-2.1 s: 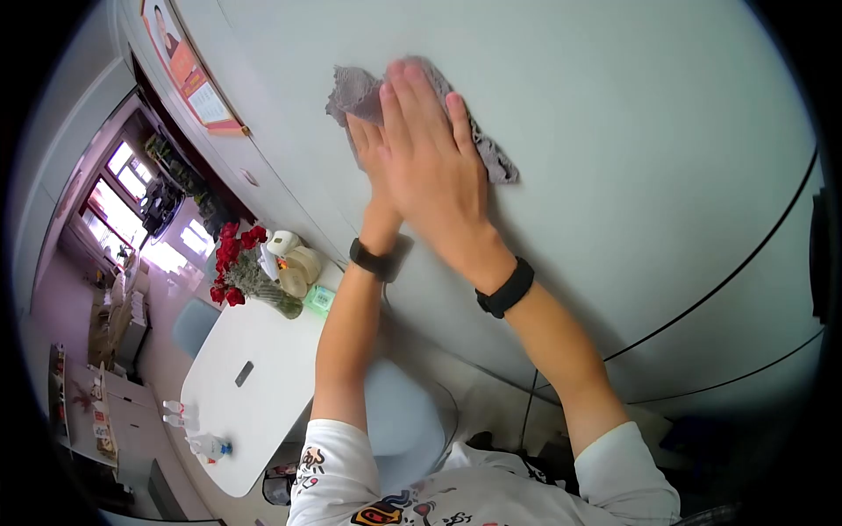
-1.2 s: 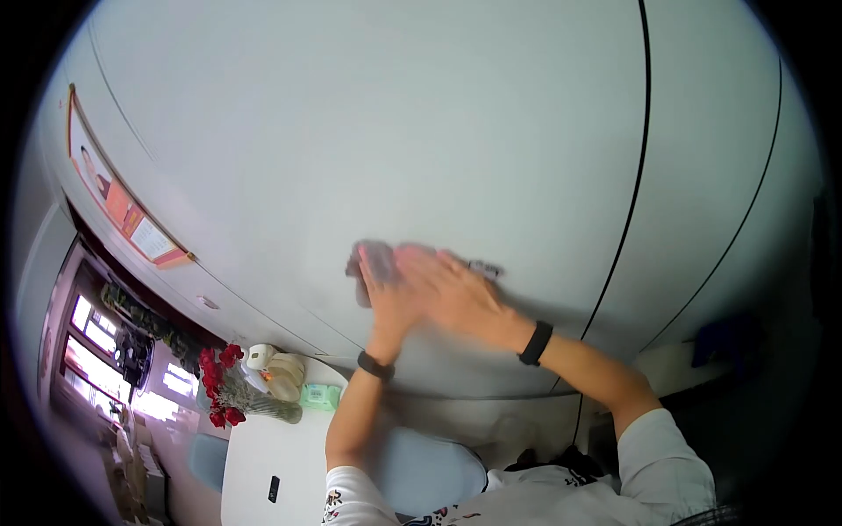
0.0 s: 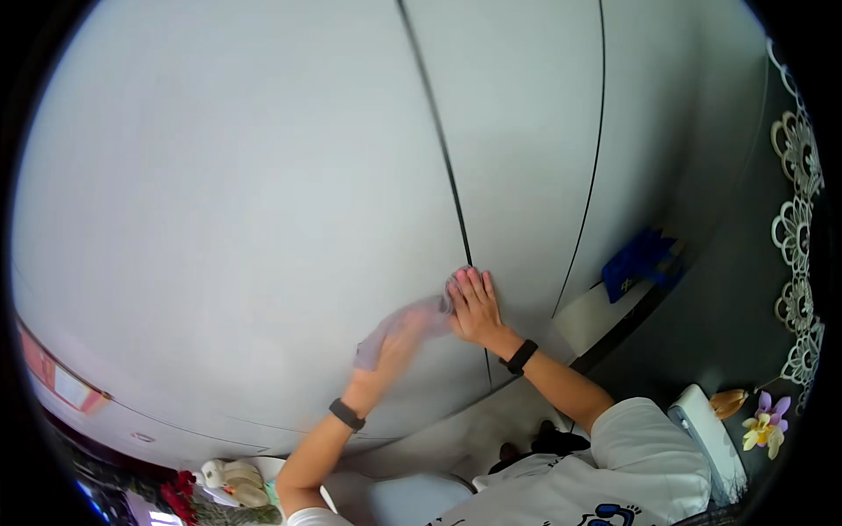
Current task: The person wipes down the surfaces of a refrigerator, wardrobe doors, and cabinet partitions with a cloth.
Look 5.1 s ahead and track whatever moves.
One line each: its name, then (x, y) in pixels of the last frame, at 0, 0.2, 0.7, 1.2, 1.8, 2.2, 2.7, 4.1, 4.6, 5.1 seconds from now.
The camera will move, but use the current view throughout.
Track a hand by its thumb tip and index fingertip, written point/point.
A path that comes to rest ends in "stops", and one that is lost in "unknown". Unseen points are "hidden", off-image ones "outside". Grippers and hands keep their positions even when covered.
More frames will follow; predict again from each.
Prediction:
gray cleaning cloth: (426, 316) (448, 252) (531, 196) (531, 279) (539, 202) (530, 271) (515, 320) (419, 356) (310, 334) (306, 362)
left hand: (412, 341)/(418, 316) (436, 291)/(436, 256) (512, 237)/(521, 200) (503, 305)/(519, 288) (515, 238)/(519, 208) (509, 302)/(518, 286) (492, 342)/(510, 326) (399, 378)/(416, 363) (310, 362)/(296, 337) (319, 381)/(301, 372)
right hand: (444, 313)/(444, 282) (455, 257)/(463, 230) (545, 185)/(572, 150) (550, 267)/(573, 243) (551, 194)/(582, 162) (539, 251)/(575, 222) (525, 305)/(555, 287) (435, 357)/(425, 342) (332, 333)/(320, 292) (321, 361)/(295, 344)

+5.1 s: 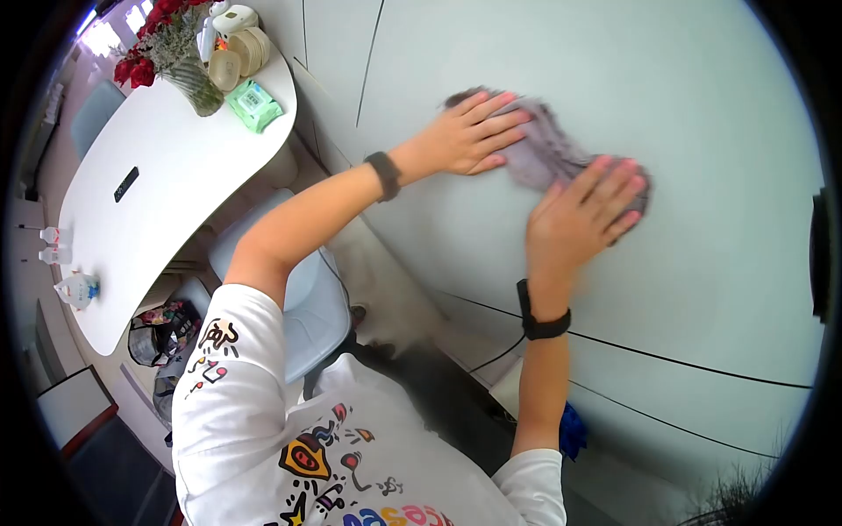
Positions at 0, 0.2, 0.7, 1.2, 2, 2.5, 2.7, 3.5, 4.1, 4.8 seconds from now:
gray cleaning cloth: (546, 150) (460, 171) (452, 21) (360, 105) (482, 12) (362, 78) (350, 91) (367, 118) (415, 185) (639, 332)
left hand: (501, 159)/(513, 130) (442, 178)/(449, 160) (440, 39)/outside (402, 129)/(377, 108) (513, 62)/outside (384, 99)/(363, 71) (367, 109)/(346, 87) (393, 135)/(375, 122) (444, 202)/(437, 177) (617, 322)/(645, 301)
right hand: (559, 179)/(599, 152) (477, 206)/(483, 179) (439, 57)/(461, 15) (372, 120)/(366, 90) (459, 38)/outside (359, 96)/(370, 56) (346, 106)/(360, 70) (372, 135)/(363, 104) (444, 216)/(440, 192) (641, 348)/(678, 356)

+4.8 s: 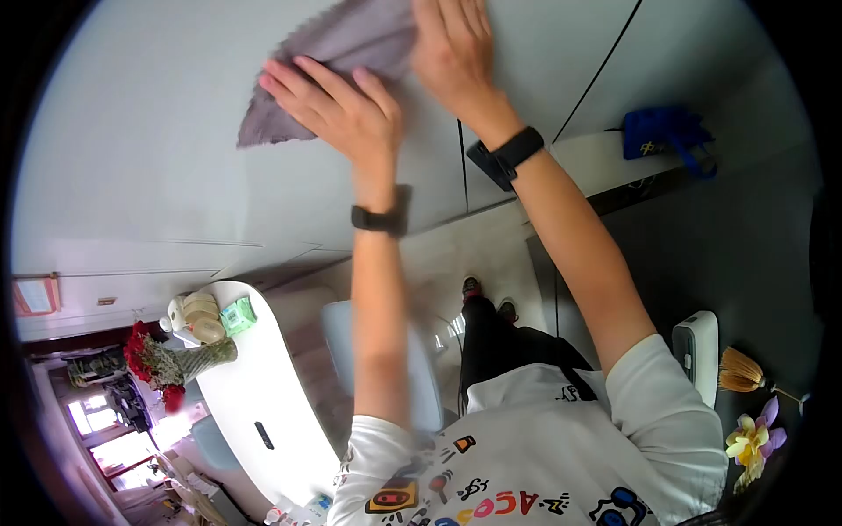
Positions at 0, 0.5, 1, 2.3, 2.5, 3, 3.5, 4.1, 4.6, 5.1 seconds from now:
gray cleaning cloth: (358, 42) (402, 113) (428, 181) (499, 146) (467, 161) (421, 60) outside (565, 175) (656, 357) outside
left hand: (360, 69)/(298, 52) (400, 123)/(379, 102) (419, 187)/(437, 168) (488, 160)/(500, 143) (466, 173)/(474, 159) (387, 85)/(397, 53) outside (549, 170)/(564, 149) (565, 336)/(602, 315) outside/(622, 520)
right hand: (395, 29)/outside (418, 119)/(421, 92) (440, 186)/(450, 167) (527, 140)/(552, 138) (490, 157)/(506, 160) (435, 67)/(481, 39) outside (583, 181)/(591, 143) (665, 478)/(690, 476) outside

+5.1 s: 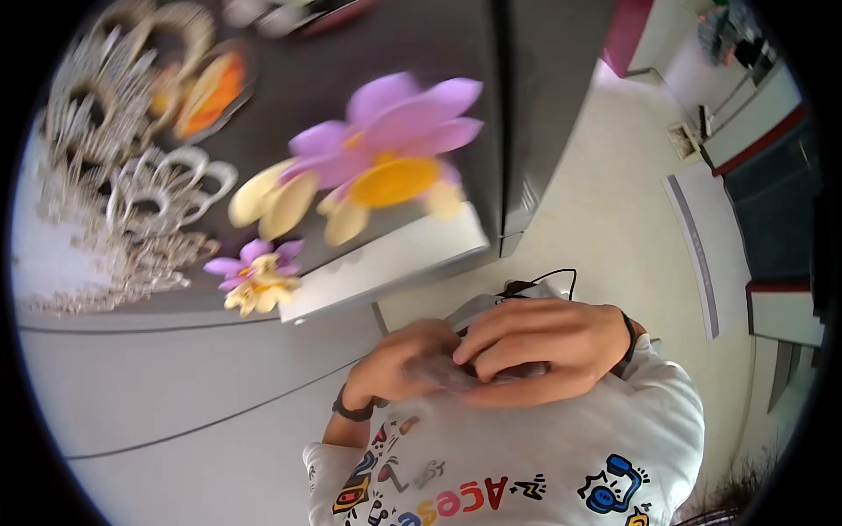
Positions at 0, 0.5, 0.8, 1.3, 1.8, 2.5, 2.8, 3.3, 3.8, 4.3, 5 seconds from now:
gray cleaning cloth: (454, 376) (571, 273) (562, 272) (594, 223) (620, 160) (569, 139) (559, 122) (512, 132) (514, 139) (628, 102) (734, 71)
left hand: (441, 386)/(448, 354) (515, 303)/(510, 285) (496, 287)/(489, 278) (545, 277)/(538, 264) (608, 186)/(597, 176) (576, 215)/(565, 201) (564, 162)/(547, 155) (537, 183)/(514, 180) (543, 180)/(521, 180) (622, 137)/(622, 126) (705, 63)/(703, 55)
right hand: (492, 386)/(473, 386) (634, 256)/(626, 233) (608, 265)/(606, 246) (635, 183)/(631, 176) (647, 135)/(643, 123) (572, 81)/(569, 78) (545, 83)/(537, 32) (533, 139)/(517, 95) (542, 137)/(536, 94) (648, 98)/(645, 82) (751, 73)/(755, 72)

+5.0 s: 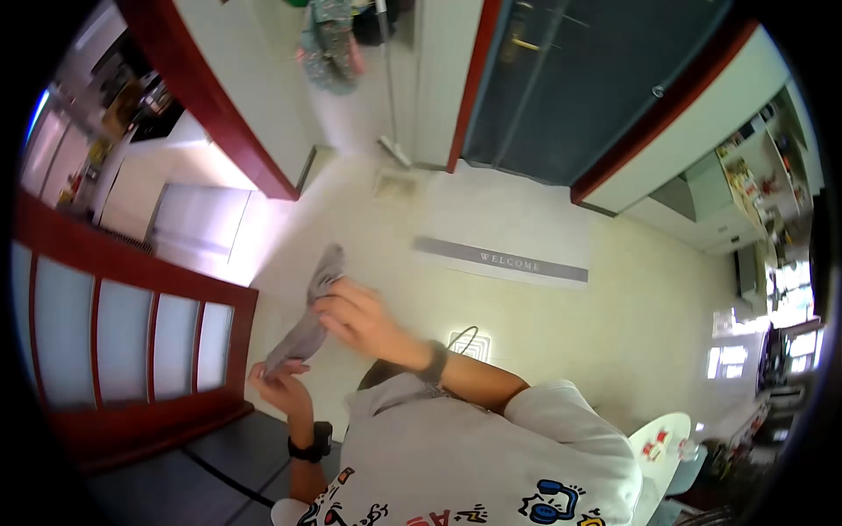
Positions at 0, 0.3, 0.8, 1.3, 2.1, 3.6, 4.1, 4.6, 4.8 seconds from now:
gray cleaning cloth: (307, 322) (407, 246) (597, 212) (670, 167) (717, 106) (731, 67) (734, 64) (730, 68) (713, 86)
left hand: (277, 362)/(265, 359) (364, 265)/(358, 254) (570, 221)/(580, 212) (656, 168)/(665, 158) (708, 88)/(711, 86) (726, 64)/(737, 63) (731, 57)/(741, 57) (725, 65)/(735, 64) (705, 83)/(715, 81)
right hand: (322, 317)/(323, 309) (448, 237)/(453, 227) (633, 220)/(631, 219) (684, 186)/(687, 182) (730, 122)/(731, 119) (728, 69)/(736, 63) (730, 68)/(738, 62) (729, 69)/(739, 66) (711, 89)/(719, 81)

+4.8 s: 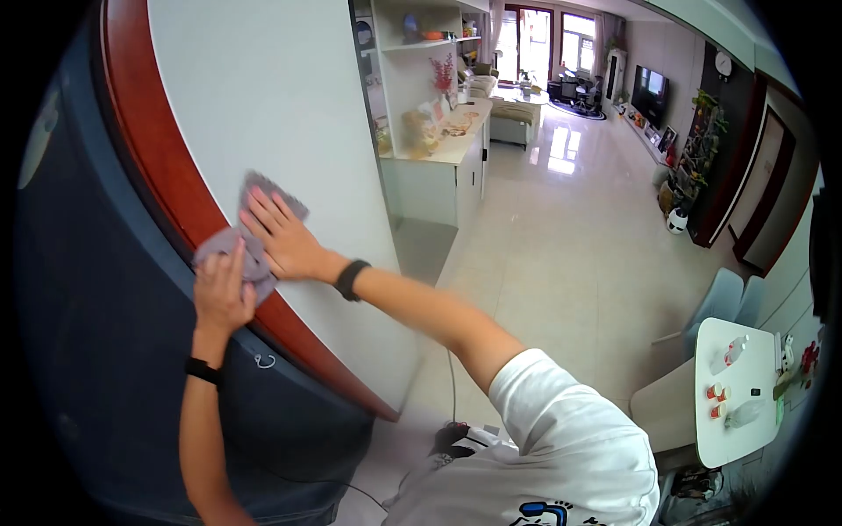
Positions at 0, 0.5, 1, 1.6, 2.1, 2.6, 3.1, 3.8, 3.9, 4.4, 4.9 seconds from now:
gray cleaning cloth: (253, 250) (210, 152) (243, 60) (317, 149) (315, 18) (348, 120) (322, 59) (348, 153) (352, 170) (324, 93) (326, 102)
left hand: (243, 283)/(237, 241) (190, 163)/(187, 105) (223, 57)/(207, 15) (306, 160)/(297, 112) (305, 16)/outside (341, 117)/(326, 86) (320, 63)/(308, 26) (348, 160)/(334, 131) (350, 179)/(338, 150) (325, 104)/(302, 73) (327, 115)/(306, 89)
right hand: (263, 254)/(242, 213) (234, 168)/(210, 126) (262, 50)/(277, 12) (322, 139)/(314, 101) (320, 20)/outside (354, 133)/(366, 102) (327, 38)/(347, 9) (350, 166)/(354, 134) (356, 180)/(357, 147) (326, 89)/(335, 59) (333, 100)/(339, 67)

